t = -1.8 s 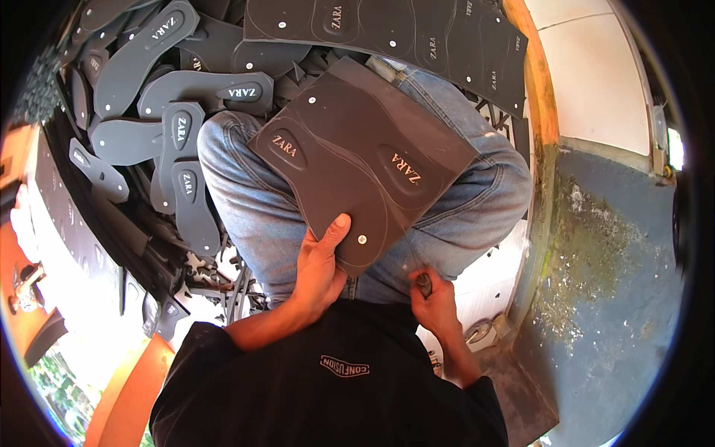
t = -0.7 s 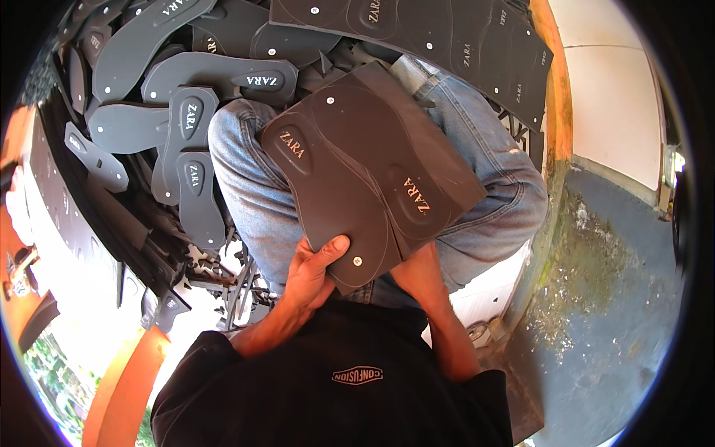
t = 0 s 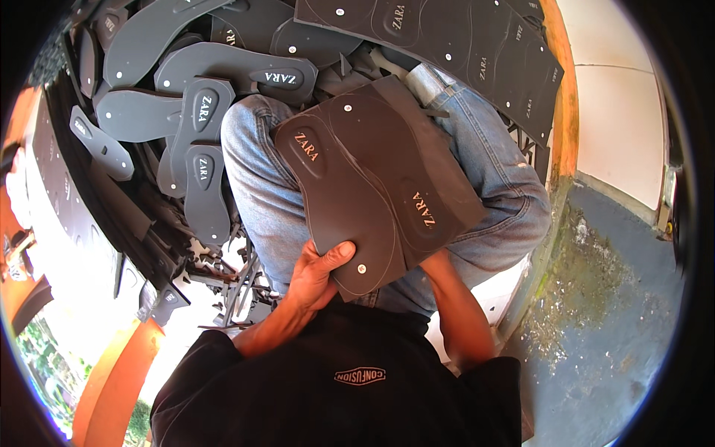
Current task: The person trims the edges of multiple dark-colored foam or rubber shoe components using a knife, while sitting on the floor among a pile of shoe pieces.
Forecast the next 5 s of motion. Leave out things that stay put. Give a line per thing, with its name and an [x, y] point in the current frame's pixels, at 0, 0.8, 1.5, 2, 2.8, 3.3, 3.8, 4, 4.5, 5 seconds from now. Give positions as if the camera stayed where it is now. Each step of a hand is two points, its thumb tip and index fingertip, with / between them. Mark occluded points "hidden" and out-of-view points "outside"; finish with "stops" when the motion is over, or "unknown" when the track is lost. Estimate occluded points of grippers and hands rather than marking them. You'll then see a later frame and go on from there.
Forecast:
knife: hidden [334, 126] [431, 198] [410, 225] [509, 200] [453, 249] [468, 180] [436, 224] [422, 248] [419, 182]
dark ZARA foam insole: [338, 207] [331, 213] [348, 263] [353, 272] [363, 169] [380, 177] [356, 191] [351, 205] [355, 265] [363, 272]
dark ZARA foam insole: [398, 165] [413, 132] stops
left hand: [349, 245]/[357, 230] [330, 264]/[338, 240] [340, 177]/[346, 179] [356, 198]/[356, 204] [429, 194]/[428, 199] [428, 220]/[425, 221] [402, 253]/[403, 244] [322, 175]/[333, 165] [365, 175]/[359, 188] [390, 196]/[375, 204]
right hand: [381, 211]/[389, 185] [354, 150]/[361, 136] [392, 226]/[397, 244] [400, 230]/[410, 238] [459, 208]/[448, 222] [443, 254]/[448, 272] [435, 213]/[425, 221] [402, 264]/[404, 264] [409, 245]/[417, 253] [411, 186]/[418, 194]

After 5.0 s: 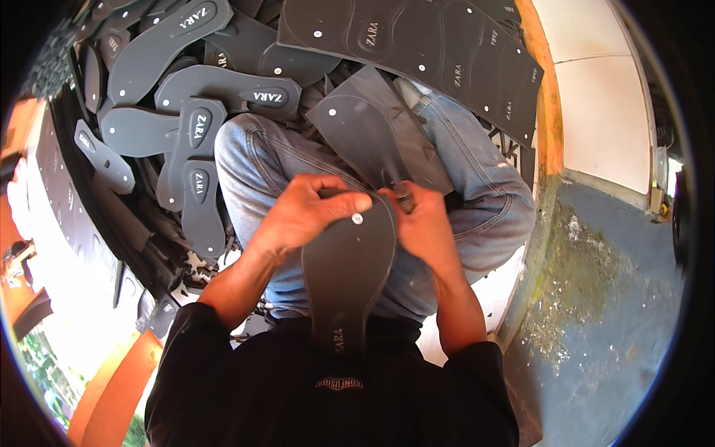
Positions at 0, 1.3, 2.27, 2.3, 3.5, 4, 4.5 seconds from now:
knife: [398, 188] [405, 204] [474, 211] [475, 211] [421, 290] [405, 265] hidden
dark ZARA foam insole: [345, 274] [334, 187] hidden hidden hidden hidden hidden
dark ZARA foam insole: [369, 137] [369, 137] [375, 146] [376, 146] [328, 195] [325, 193] [328, 185]
left hand: [367, 200]/[355, 209] [385, 237]/[383, 230] [414, 192]/[406, 186] [419, 189]/[411, 182] [358, 243]/[360, 249] [356, 241]/[360, 249] [366, 230]/[371, 240]
right hand: [390, 192]/[399, 200] [402, 217]/[410, 216] [437, 217]/[435, 234] [438, 218]/[436, 235] [412, 290]/[417, 294] [399, 268]/[403, 265] [369, 233]/[375, 212]

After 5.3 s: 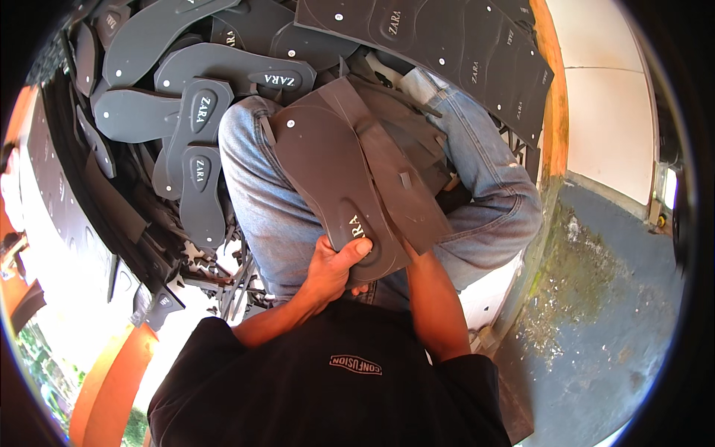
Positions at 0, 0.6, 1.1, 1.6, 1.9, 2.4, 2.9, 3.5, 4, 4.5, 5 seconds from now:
knife: hidden hidden [399, 112] [423, 229] [408, 244] [426, 165] [498, 191] [440, 245] [441, 193] [409, 252] [410, 226]
dark ZARA foam insole: [334, 188] [321, 198] [325, 210] [343, 260] [343, 263] [354, 270] [372, 148] [365, 176] [352, 187] [348, 261] [353, 273]
left hand: [367, 237]/[371, 247] [337, 260]/[341, 257] [331, 293]/[332, 285] [357, 187]/[358, 189] [359, 196]/[359, 197] [378, 209]/[378, 209] [409, 206]/[416, 201] [389, 212]/[390, 217] [364, 226]/[366, 230] [345, 169]/[346, 188] [373, 194]/[373, 195]
right hand: [371, 193]/[375, 182] [341, 142]/[354, 144] [365, 155]/[367, 176] [401, 228]/[413, 238] [401, 247]/[413, 255] [399, 191]/[405, 192] [438, 202]/[436, 211] [434, 249]/[438, 263] [405, 229]/[402, 238] [393, 247]/[408, 262] [398, 229]/[411, 232]

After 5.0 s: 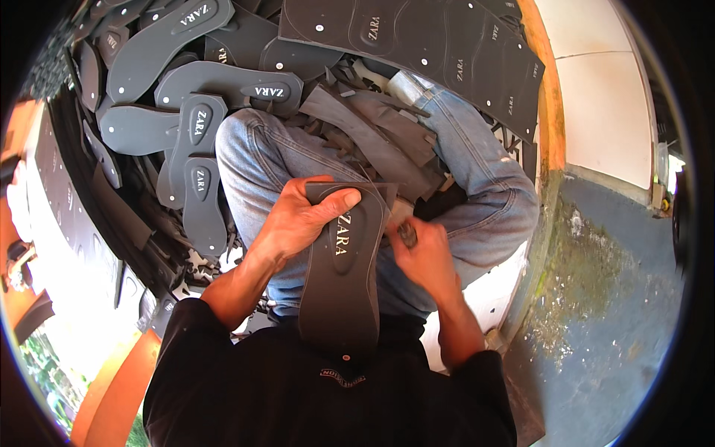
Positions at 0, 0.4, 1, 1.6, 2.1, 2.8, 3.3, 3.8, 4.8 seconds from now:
knife: [402, 227] [447, 126] [461, 235] [422, 236] [423, 194] [462, 216] [445, 280] [435, 279] [408, 279]
dark ZARA foam insole: [342, 272] [360, 261] [356, 179] [339, 200] hidden hidden hidden hidden hidden
large dark foam sheet of insoles: [419, 47] [419, 47] [419, 47] [419, 47] [419, 47] [434, 56] [438, 154] [433, 155] [423, 161]
left hand: [357, 194]/[360, 195] [354, 172]/[371, 194] [402, 205]/[406, 208] [385, 238]/[384, 232] [61, 74]/[104, 46] [330, 75]/[333, 70] [381, 231]/[388, 223] [360, 237]/[367, 234] [356, 253]/[366, 251]
right hand: [390, 230]/[404, 233] [421, 168]/[420, 188] [440, 244]/[442, 262] [412, 234]/[419, 241] [409, 210]/[414, 228] [433, 226]/[433, 242] [423, 291]/[428, 308] [417, 288]/[425, 300] [399, 283]/[404, 296]

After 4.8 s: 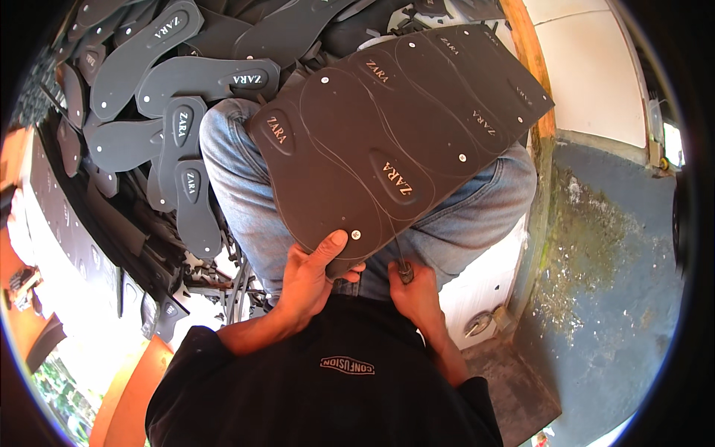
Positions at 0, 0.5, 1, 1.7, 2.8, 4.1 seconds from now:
knife: [401, 259] [395, 247] hidden hidden hidden [467, 225]
large dark foam sheet of insoles: [400, 134] [397, 134] [393, 132] [389, 136] [418, 122] [404, 76]
dark ZARA foam insole: hidden hidden [308, 188] [307, 189] [317, 183] [209, 236]
left hand: [338, 233]/[351, 232] [337, 233]/[349, 232] [334, 235]/[347, 234] [332, 239]/[346, 238] [342, 233]/[360, 236] [163, 179]/[170, 167]
right hand: [393, 263]/[399, 278] [385, 249]/[391, 256] [371, 232]/[374, 212] [359, 209]/[364, 189] [322, 183]/[337, 178] [445, 217]/[432, 219]

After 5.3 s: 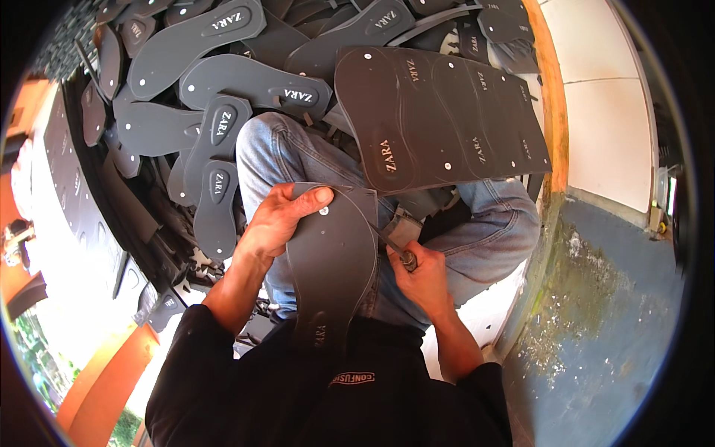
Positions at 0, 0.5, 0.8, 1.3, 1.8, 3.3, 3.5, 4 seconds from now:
knife: [398, 250] [391, 203] [464, 167] [481, 240] [435, 283] [407, 228] [414, 201] [446, 264]
dark ZARA foam insole: [331, 266] [365, 289] [379, 273] [389, 201] [381, 214] [367, 280] [339, 261] [390, 196]
left hand: [328, 191]/[336, 204] [383, 227]/[383, 228] [376, 196]/[390, 208] [401, 228]/[405, 214] [392, 245]/[398, 235] [383, 214]/[385, 214] [307, 172]/[315, 170] [403, 230]/[406, 223]
right hand: [393, 251]/[407, 259] [389, 217]/[396, 220] [429, 206]/[424, 213] [439, 249]/[436, 268] [426, 275]/[431, 291] [397, 231]/[407, 236] [407, 209]/[415, 224] [435, 264]/[441, 281]

